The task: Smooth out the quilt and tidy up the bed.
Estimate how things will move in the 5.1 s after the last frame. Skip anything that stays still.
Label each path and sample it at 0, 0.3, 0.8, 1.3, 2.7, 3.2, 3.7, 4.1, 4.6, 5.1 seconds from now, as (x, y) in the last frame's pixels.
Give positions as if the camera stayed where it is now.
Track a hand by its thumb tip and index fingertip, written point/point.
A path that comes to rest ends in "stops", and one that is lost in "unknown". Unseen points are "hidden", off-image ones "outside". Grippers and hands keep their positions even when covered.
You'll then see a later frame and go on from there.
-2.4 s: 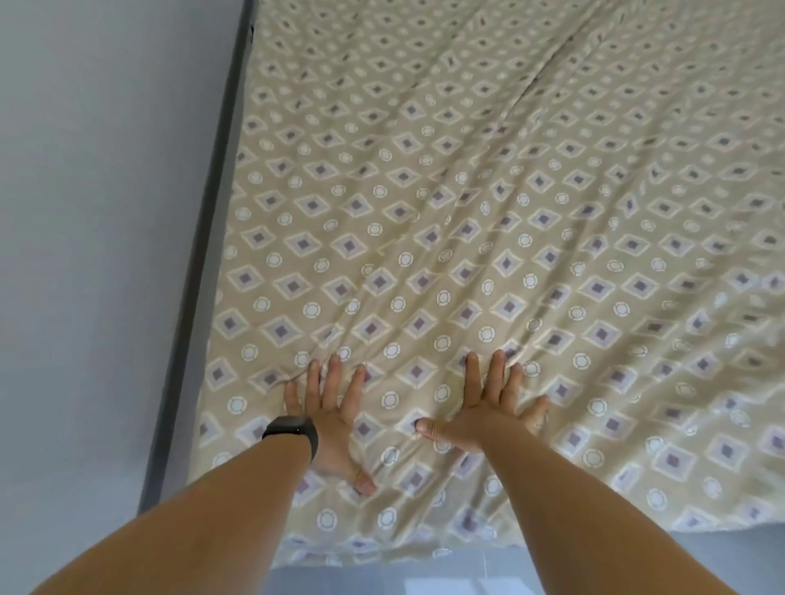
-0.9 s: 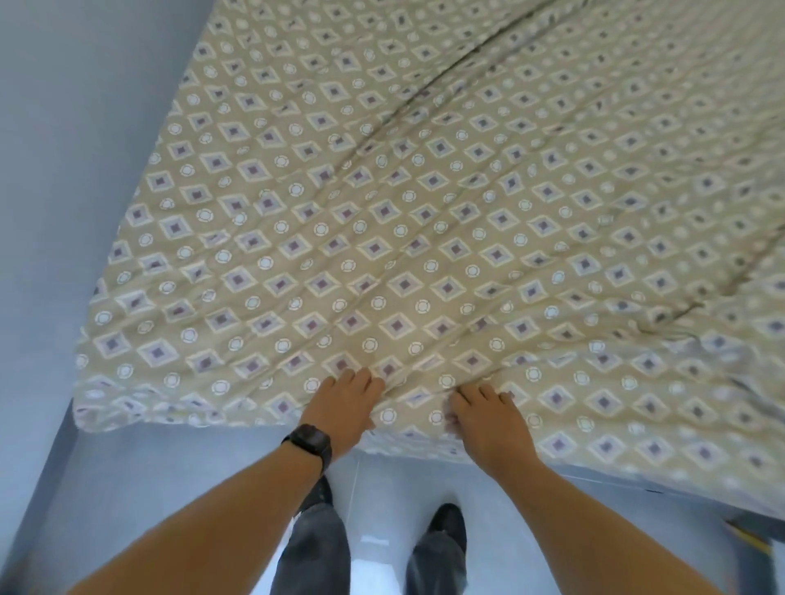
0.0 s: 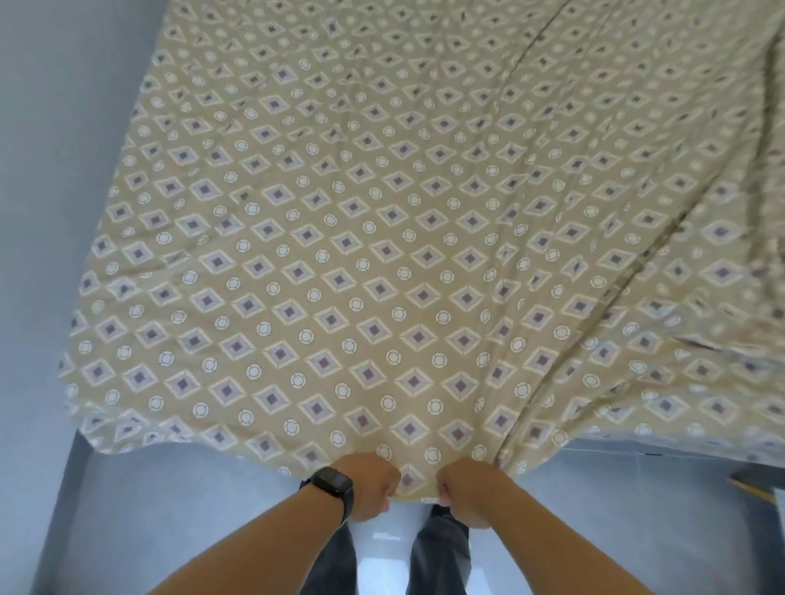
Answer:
beige diamond-patterned quilt: (429, 196) (429, 213) (559, 163) (587, 205) outside (487, 110) stops
left hand: (383, 491)/(383, 489) (395, 483)/(393, 476) (584, 466)/(588, 471) (645, 419)/(645, 382) outside unknown
right hand: (455, 491)/(452, 496) (461, 495)/(450, 488) (675, 456)/(664, 452) (756, 434)/(737, 404) outside unknown

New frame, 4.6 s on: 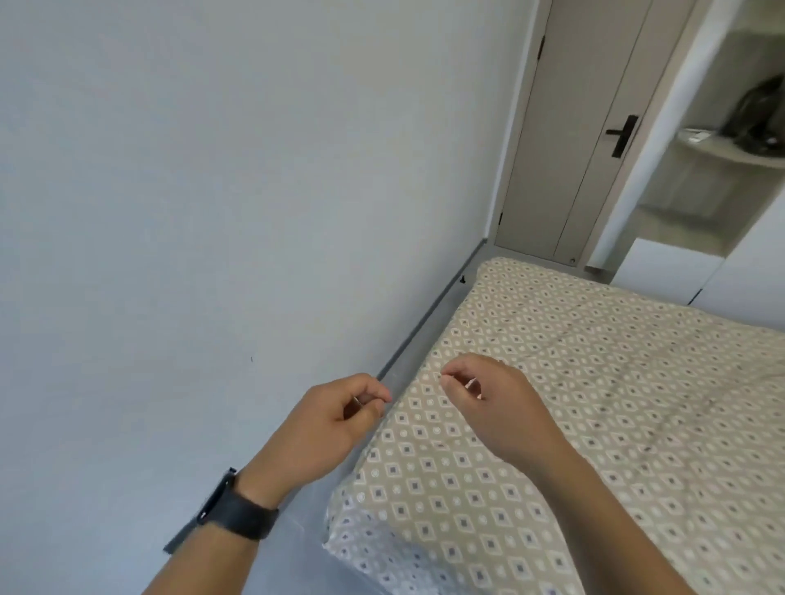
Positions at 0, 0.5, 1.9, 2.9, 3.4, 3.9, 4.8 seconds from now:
left hand: (381, 405)/(395, 408) (454, 333)/(461, 338) (488, 295)/(484, 299) (524, 218)/(522, 220) (564, 188)/(563, 189) (560, 175)/(559, 176) (574, 149)/(573, 151)
right hand: (445, 376)/(441, 383) (495, 374)/(488, 374) (487, 301)/(491, 302) (536, 216)/(539, 218) (565, 186)/(568, 189) (579, 167)/(581, 172) (578, 150)/(579, 155)

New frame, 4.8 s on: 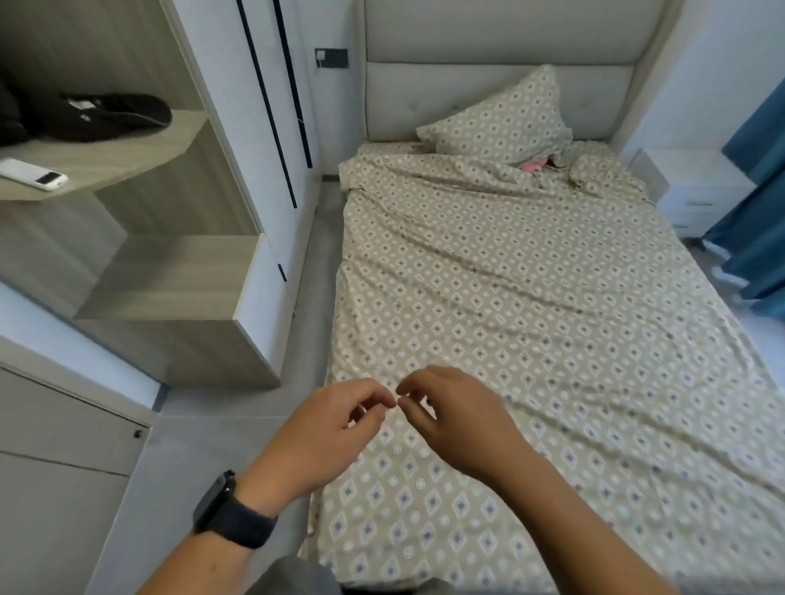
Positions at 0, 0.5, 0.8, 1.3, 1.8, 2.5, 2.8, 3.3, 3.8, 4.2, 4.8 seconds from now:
beige diamond-patterned quilt: (521, 319) (521, 319) (521, 319) (521, 319) (521, 319) (428, 420) (432, 419) (435, 409) (439, 388) (408, 406) (404, 429)
left hand: (387, 408)/(399, 410) (242, 384)/(247, 394) (255, 448)/(258, 461) (269, 501)/(269, 513) (332, 463)/(338, 469) (331, 489)/(340, 505) (318, 481)/(324, 494) (304, 523)/(331, 511) (278, 521)/(316, 531) (269, 529)/(271, 533) (228, 563)/(238, 575)
right hand: (399, 394)/(395, 391) (267, 364)/(273, 362) (289, 460)/(297, 451) (308, 557)/(311, 547) (322, 564)/(327, 558) (326, 576)/(315, 585) (337, 588)/(328, 582) (353, 565)/(343, 561) (322, 580)/(316, 569) outside outside

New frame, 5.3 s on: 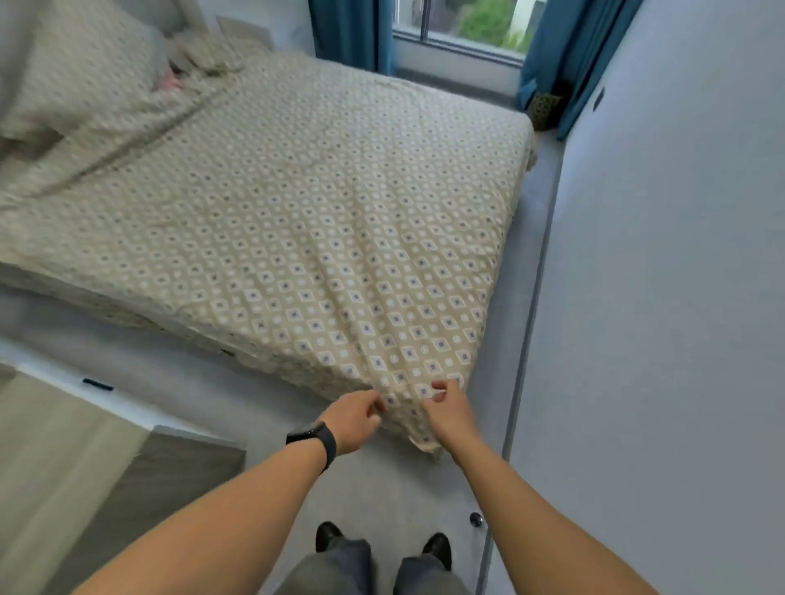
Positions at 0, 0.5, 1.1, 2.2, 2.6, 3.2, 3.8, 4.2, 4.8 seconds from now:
beige diamond-patterned quilt: (313, 209) (263, 179) (263, 179) (224, 165) (311, 179) (311, 179) (311, 179) (311, 179) (81, 109)
left hand: (373, 414)/(383, 411) (263, 313)/(275, 316) (244, 337)/(249, 340) (230, 327)/(231, 325) (186, 185)/(194, 189) (129, 85)/(139, 85) (51, 59)/(61, 61) outside outside
right hand: (425, 400)/(431, 386) (334, 290)/(340, 277) (304, 323)/(311, 322) (271, 319)/(279, 317) (209, 177)/(216, 179) (159, 81)/(168, 85) (63, 32)/(76, 37) outside/(5, 51) outside

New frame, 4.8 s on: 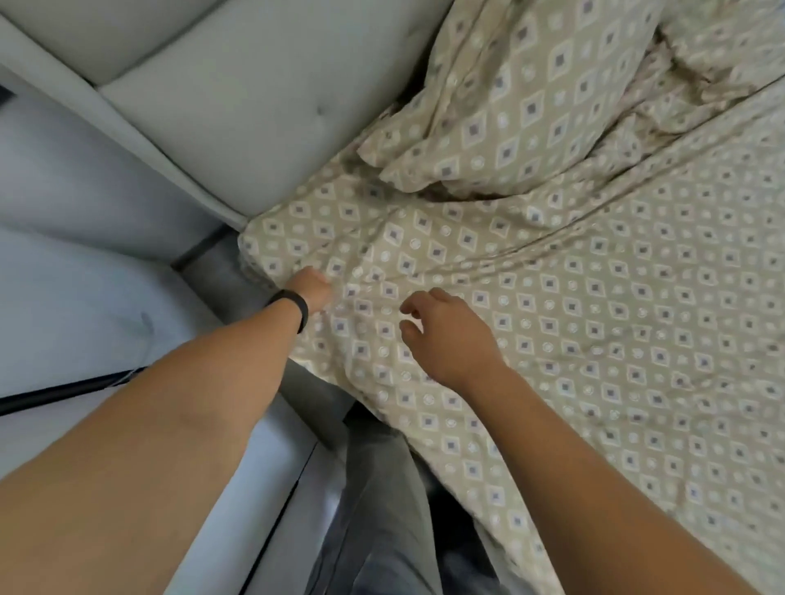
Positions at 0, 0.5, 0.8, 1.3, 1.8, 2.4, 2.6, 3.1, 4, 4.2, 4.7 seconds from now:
beige diamond-patterned quilt: (601, 319) (542, 310) (599, 307) outside outside outside outside outside outside outside outside
left hand: (326, 285)/(326, 296) (331, 285)/(307, 269) (376, 300)/(366, 299) (621, 548)/(600, 561) outside outside outside outside outside outside outside
right hand: (405, 318)/(403, 305) (400, 332)/(398, 328) (419, 349)/(414, 346) (633, 496)/(633, 512) outside outside outside outside outside outside outside

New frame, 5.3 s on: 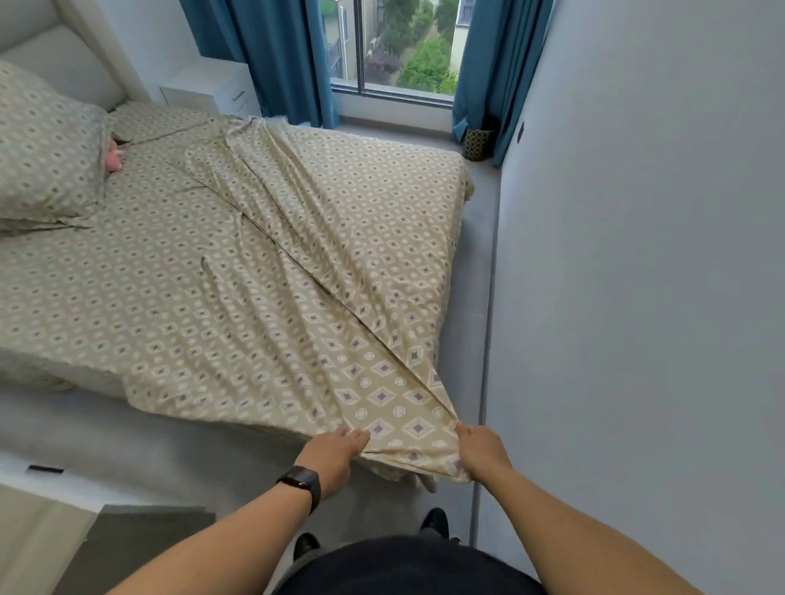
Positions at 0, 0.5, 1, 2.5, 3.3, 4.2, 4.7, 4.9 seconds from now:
left hand: (330, 452)/(368, 425) (357, 425)/(369, 400) (365, 347)/(375, 343) (381, 144)/(386, 139) (399, 84)/(402, 81) (418, 24)/(419, 24) (428, 3)/(428, 1) (428, 6)/(427, 5)
right hand: (466, 426)/(459, 442) (453, 462)/(460, 482) (400, 327)/(396, 336) (360, 103)/(355, 114) (398, 65)/(392, 75) (422, 8)/(415, 15) outside outside/(427, 3)

